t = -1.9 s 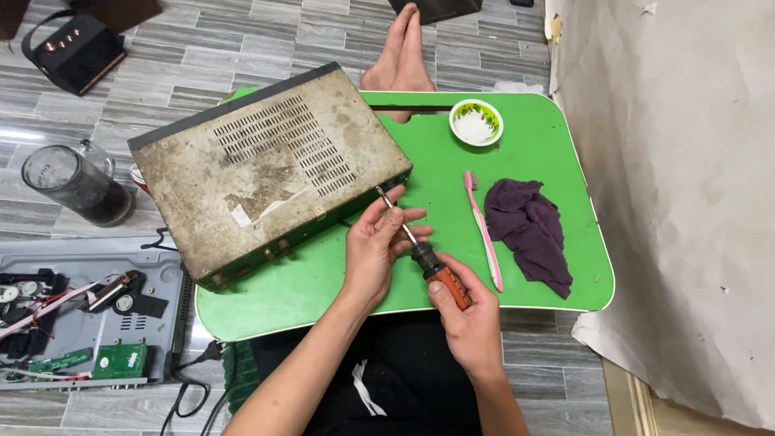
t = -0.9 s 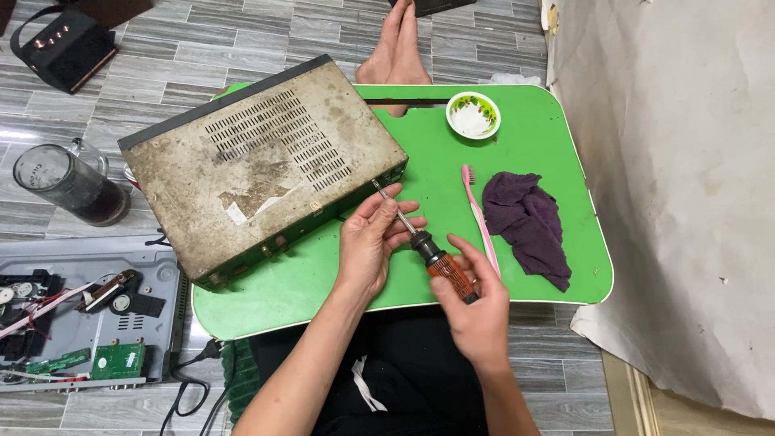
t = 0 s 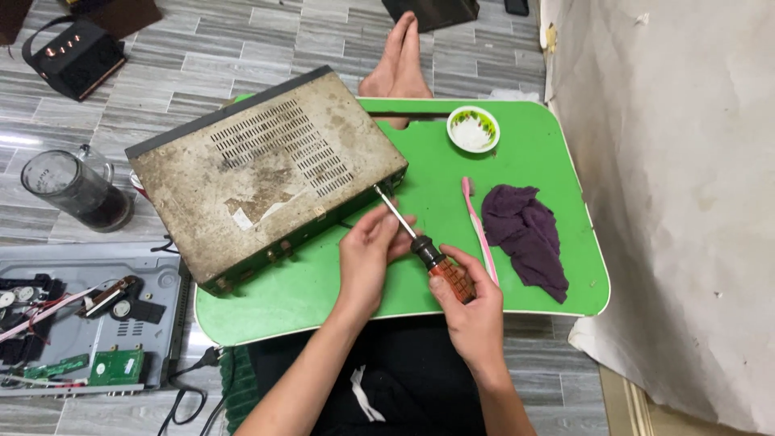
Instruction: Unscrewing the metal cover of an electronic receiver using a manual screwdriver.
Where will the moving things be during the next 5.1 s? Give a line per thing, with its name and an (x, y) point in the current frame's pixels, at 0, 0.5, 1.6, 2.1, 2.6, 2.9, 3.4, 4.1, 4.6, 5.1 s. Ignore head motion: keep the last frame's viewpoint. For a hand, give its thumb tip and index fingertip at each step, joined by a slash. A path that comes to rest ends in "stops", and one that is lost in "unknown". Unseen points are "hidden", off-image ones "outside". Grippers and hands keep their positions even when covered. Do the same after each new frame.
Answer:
left hand: (391, 222)/(394, 207) (321, 102)/(284, 77) (330, 108)/(294, 77) (330, 107)/(292, 77) (329, 106)/(292, 77) (328, 105)/(291, 76) (328, 107)/(291, 76) (329, 108)/(294, 76) (327, 111)/(294, 78) (326, 108)/(307, 77)
right hand: (432, 284)/(441, 252) (459, 259)/(437, 238) (447, 284)/(471, 250) (467, 283)/(470, 257) (476, 276)/(468, 254) (447, 292)/(471, 261) (447, 297)/(461, 267) (438, 289)/(472, 258) (450, 293)/(484, 262) (437, 305)/(471, 279)

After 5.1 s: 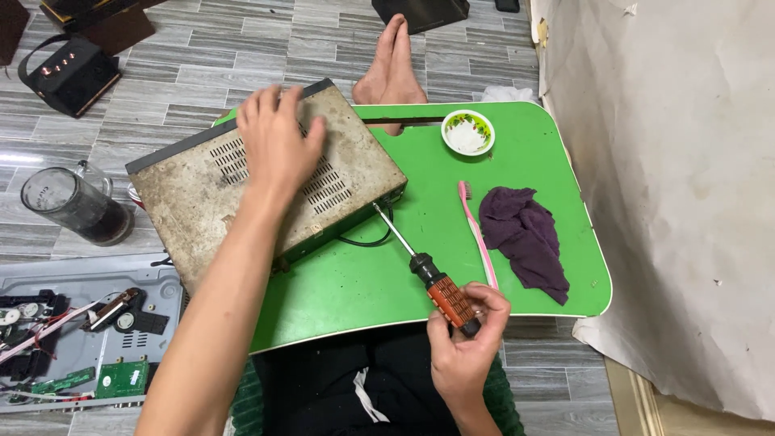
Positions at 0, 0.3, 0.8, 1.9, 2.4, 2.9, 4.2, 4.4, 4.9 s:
screwdriver with orange and black handle: (425, 268) (427, 268) (426, 266) (545, 264) (561, 264) (566, 254) (449, 252) stops
pink toothbrush: (478, 237) (478, 237) (478, 237) (478, 237) (478, 237) (478, 237) (456, 245) stops
left hand: (318, 119)/(297, 88) (374, 209)/(384, 194) (372, 205)/(372, 201) (459, 290)/(470, 285) (456, 265)/(459, 271) (462, 132)/(461, 130) (422, 228)/(415, 206) (422, 229)/(407, 206) (422, 231)/(400, 206)
right hand: (435, 316)/(469, 289) (451, 303)/(476, 281) (462, 296)/(475, 269) (600, 263)/(602, 265) (619, 271)/(612, 270) (617, 270)/(611, 264) (462, 281)/(467, 257) stops

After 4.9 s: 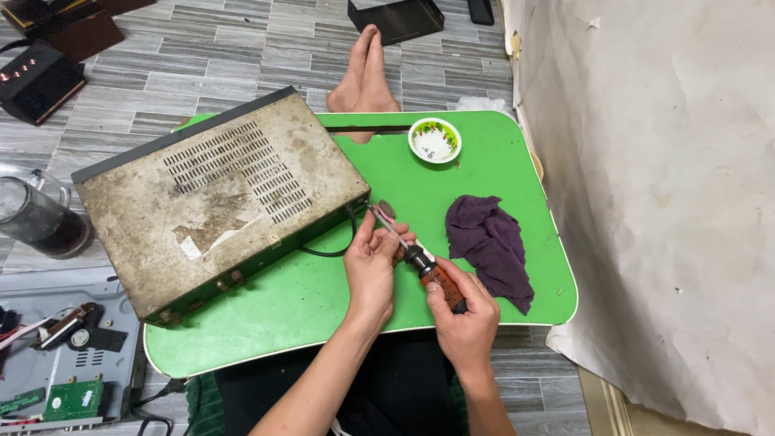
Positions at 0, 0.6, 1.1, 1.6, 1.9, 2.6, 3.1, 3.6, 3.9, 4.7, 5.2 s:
screwdriver with orange and black handle: (419, 259) (414, 258) (412, 256) (438, 241) (429, 262) (408, 276) (411, 271) (414, 272) (414, 274) (410, 277) (418, 266)
left hand: (394, 236)/(373, 211) (391, 234)/(377, 210) (398, 267)/(368, 232) (331, 122)/(298, 95) (341, 135)/(313, 110) (346, 142)/(319, 110) stops
right hand: (430, 287)/(438, 261) (427, 281)/(421, 260) (424, 279)/(427, 256) (454, 262)/(456, 241) (452, 282)/(449, 262) (424, 293)/(417, 273) (408, 309)/(429, 279) (419, 312)/(435, 293) (453, 295)/(440, 270) (455, 290)/(426, 277) (426, 299)/(463, 272)

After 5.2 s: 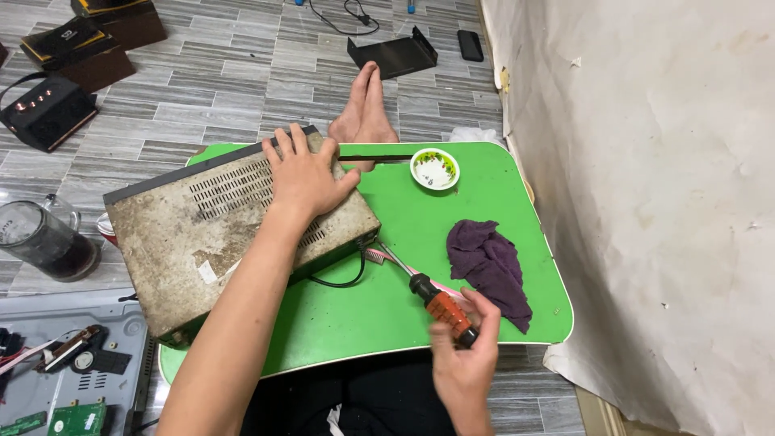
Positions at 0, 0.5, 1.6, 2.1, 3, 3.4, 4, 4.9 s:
screwdriver with orange and black handle: (423, 287) (415, 297) (417, 295) (419, 291) (418, 292) (415, 295) (422, 288) (412, 298)
right hand: (431, 319)/(466, 292) (422, 339)/(428, 315) (452, 315)/(457, 291) (426, 326)/(452, 300) (420, 329)/(452, 297) (433, 322)/(455, 291) (476, 320)/(461, 287) (437, 324)/(439, 294)

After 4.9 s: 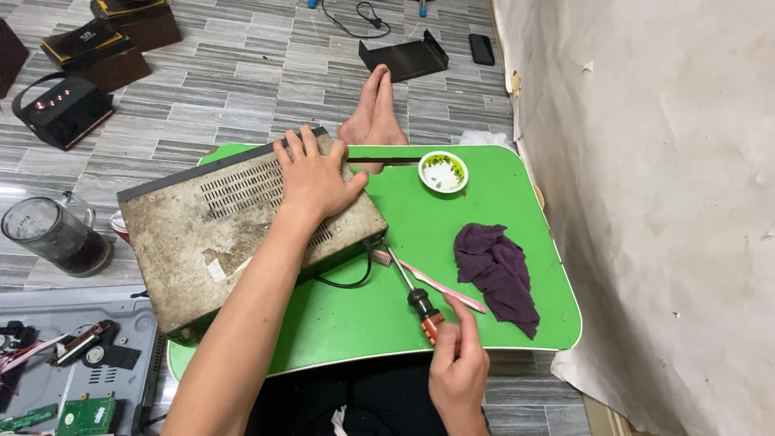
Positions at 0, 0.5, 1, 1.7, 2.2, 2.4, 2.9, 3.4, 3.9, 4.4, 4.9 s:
screwdriver with orange and black handle: (420, 300) (419, 300) (426, 296) (421, 302) (423, 303) (425, 300) (428, 300) (424, 303) (429, 298) (438, 291) (423, 302)
right hand: (445, 326)/(448, 296) (409, 335)/(438, 312) (433, 336)/(445, 309) (431, 323)/(429, 303) (457, 311)/(430, 298) (430, 323)/(429, 290) (459, 305)/(429, 300) (424, 327)/(442, 288) (442, 318)/(438, 295) (486, 312)/(464, 294) (422, 340)/(443, 304)

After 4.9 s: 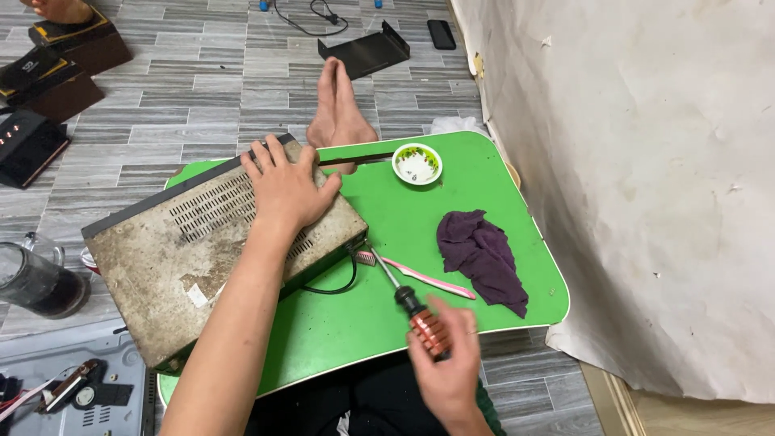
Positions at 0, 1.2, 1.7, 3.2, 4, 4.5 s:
screwdriver with orange and black handle: (407, 299) (420, 291) (424, 288) (428, 289) (423, 291) (421, 288)
left hand: (336, 178)/(306, 153) (368, 256)/(363, 239) (366, 240)/(366, 233) (393, 257)/(398, 251) stops
right hand: (411, 337)/(427, 298) (468, 311)/(454, 292) (441, 324)/(473, 288) (449, 326)/(460, 303) (435, 334)/(456, 301) (437, 330)/(450, 298)

